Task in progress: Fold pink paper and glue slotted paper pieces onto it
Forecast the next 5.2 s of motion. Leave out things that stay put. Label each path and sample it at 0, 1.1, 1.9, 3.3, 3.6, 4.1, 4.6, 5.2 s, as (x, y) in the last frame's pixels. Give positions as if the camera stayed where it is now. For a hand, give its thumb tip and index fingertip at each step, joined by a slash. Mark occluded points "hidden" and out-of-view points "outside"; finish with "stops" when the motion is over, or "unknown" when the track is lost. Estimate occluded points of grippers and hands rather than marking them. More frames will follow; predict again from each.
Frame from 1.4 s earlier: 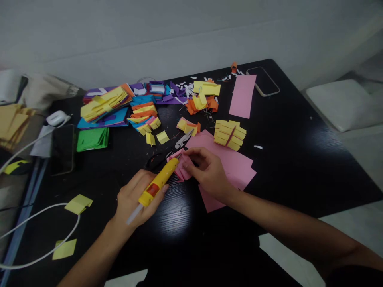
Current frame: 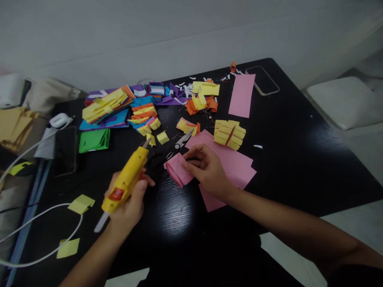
yellow hot glue gun: (127, 179) (147, 175) (144, 169) (133, 168) (134, 167) (142, 173) (149, 175) (136, 167)
folded pink paper: (180, 170) (178, 192) (179, 181) (182, 178) (183, 179) (186, 169) stops
left hand: (146, 177)/(144, 173) (168, 178)/(159, 177) (165, 176)/(158, 173) (145, 169)/(148, 168) (146, 168)/(148, 167) (150, 175)/(152, 179) (157, 176)/(153, 184) (148, 168)/(149, 167)
right hand: (178, 165)/(189, 156) (169, 189)/(172, 173) (177, 172)/(177, 162) (177, 175)/(175, 165) (182, 174)/(175, 168) (183, 158)/(183, 155) stops

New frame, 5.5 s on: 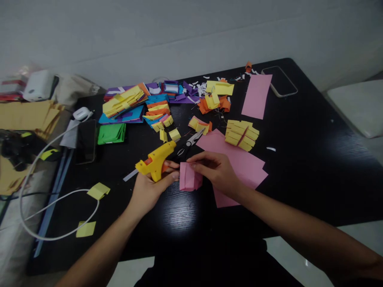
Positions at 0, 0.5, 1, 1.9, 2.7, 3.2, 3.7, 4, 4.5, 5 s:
yellow hot glue gun: (156, 160) (161, 164) (162, 166) (139, 157) (135, 155) (138, 157) (148, 162) (159, 172) (165, 174) (165, 174)
folded pink paper: (190, 176) (187, 183) (190, 187) (188, 170) (185, 166) (190, 159) (190, 158) (190, 160) (187, 165) (188, 166)
left hand: (180, 171)/(174, 170) (181, 175)/(176, 174) (182, 173)/(175, 175) (163, 160)/(157, 162) (161, 160)/(151, 161) (161, 157)/(156, 162) (158, 163)/(159, 165) (169, 173)/(168, 174) (173, 175)/(171, 179) (173, 174)/(169, 180)
right hand: (189, 165)/(187, 163) (183, 172)/(185, 170) (182, 179)/(185, 172) (192, 158)/(192, 158) (192, 175)/(186, 155) (190, 163)/(200, 153) (190, 162)/(204, 151) (189, 163)/(200, 151) (188, 170)/(193, 154) (189, 170)/(194, 152)

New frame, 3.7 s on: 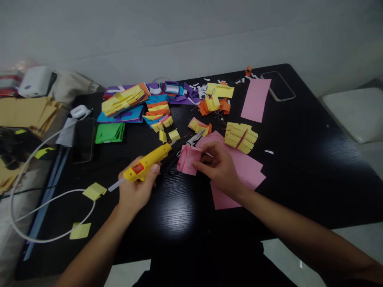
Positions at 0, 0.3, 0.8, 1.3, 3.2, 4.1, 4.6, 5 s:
yellow hot glue gun: (147, 163) (158, 173) (164, 175) (164, 175) hidden (134, 158) stops
folded pink paper: (189, 159) (190, 161) (187, 167) (188, 167) (190, 170) (185, 186) stops
left hand: (158, 163)/(158, 166) (168, 175)/(167, 175) (172, 176)/(170, 180) (173, 176)/(168, 182) unknown
right hand: (190, 164)/(203, 153) (189, 165)/(200, 152) (188, 171)/(193, 155) (188, 171)/(194, 154) (190, 163)/(199, 156) (185, 178)/(187, 163) (183, 178)/(187, 166) (190, 164)/(195, 156)

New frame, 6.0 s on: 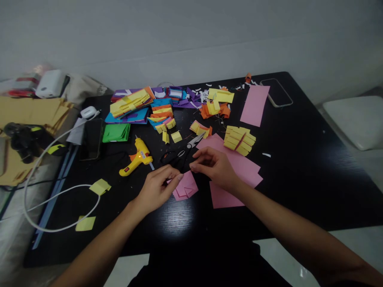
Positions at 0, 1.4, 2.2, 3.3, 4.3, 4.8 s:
yellow hot glue gun: (139, 157) (139, 157) (128, 166) (140, 154) (159, 174) (156, 173)
left hand: (181, 176)/(181, 180) (193, 204)/(191, 179) (161, 147)/(164, 144) (133, 165)/(131, 151) (158, 177)/(153, 183) (156, 177)/(149, 184)
right hand: (189, 167)/(194, 158) (194, 166)/(200, 163) (200, 163)/(196, 158) (186, 189)/(179, 180) (187, 187)/(181, 178) (188, 188)/(182, 179)

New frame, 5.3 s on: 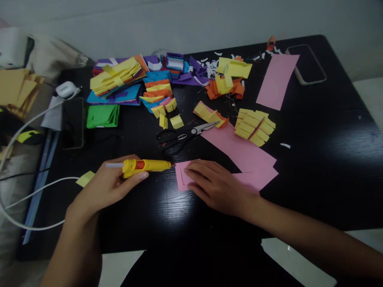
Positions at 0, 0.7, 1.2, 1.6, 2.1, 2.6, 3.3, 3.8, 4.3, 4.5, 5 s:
yellow hot glue gun: (146, 167) (124, 149) stops
folded pink paper: (187, 175) (187, 177) (187, 177) (187, 176) (187, 176) (191, 175) (194, 173) (195, 174) (196, 175) (198, 176) (200, 183)
small yellow slotted paper piece with pink stripe: (170, 104) (170, 104) (170, 104) (162, 106) (176, 175) (180, 176) (181, 176) (181, 176) (180, 176) (181, 176) (183, 185)
left hand: (147, 172)/(140, 178) (118, 161)/(117, 149) (151, 115)/(149, 112) (156, 110)/(153, 111) (178, 183)/(170, 176) (182, 181)/(173, 175) (180, 180)/(173, 174) (180, 180)/(171, 173) (178, 176)/(172, 170) (180, 175)/(173, 167) (186, 178)/(183, 173)
right hand: (190, 184)/(183, 175) (189, 184)/(182, 176) (188, 185)/(183, 177) (188, 184)/(184, 178) (188, 185)/(182, 178) (189, 185)/(182, 175) (192, 184)/(186, 173) (197, 181)/(186, 173) (197, 178)/(190, 166) (198, 176)/(190, 169) (202, 178)/(192, 167)

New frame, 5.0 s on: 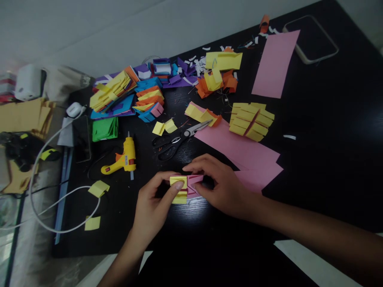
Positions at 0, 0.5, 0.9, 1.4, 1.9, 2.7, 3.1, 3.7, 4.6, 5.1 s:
folded pink paper: (193, 186) (194, 189) (194, 190) (193, 193) (195, 192) (195, 195) (193, 182) (192, 168) (187, 170) (183, 171)
small yellow slotted paper piece with pink stripe: (178, 189) (179, 193) (180, 194) (181, 194) (182, 189) (182, 194) (185, 171) (188, 163) (191, 161) (196, 165)
left hand: (180, 181)/(179, 176) (181, 186)/(180, 181) (180, 184)/(178, 184) (182, 183)/(181, 185) (188, 173)/(186, 181) (190, 174)/(190, 182) (181, 168)/(186, 165) (182, 171)/(180, 171) (187, 174)/(187, 174) (181, 169)/(179, 157)
right hand: (196, 181)/(183, 171) (189, 184)/(184, 182) (189, 183)/(184, 183) (189, 186)/(185, 186) (189, 181)/(190, 183) (183, 187)/(196, 191) (187, 174)/(192, 171) (201, 163)/(206, 167) (187, 181)/(192, 163) (187, 191)/(191, 149)

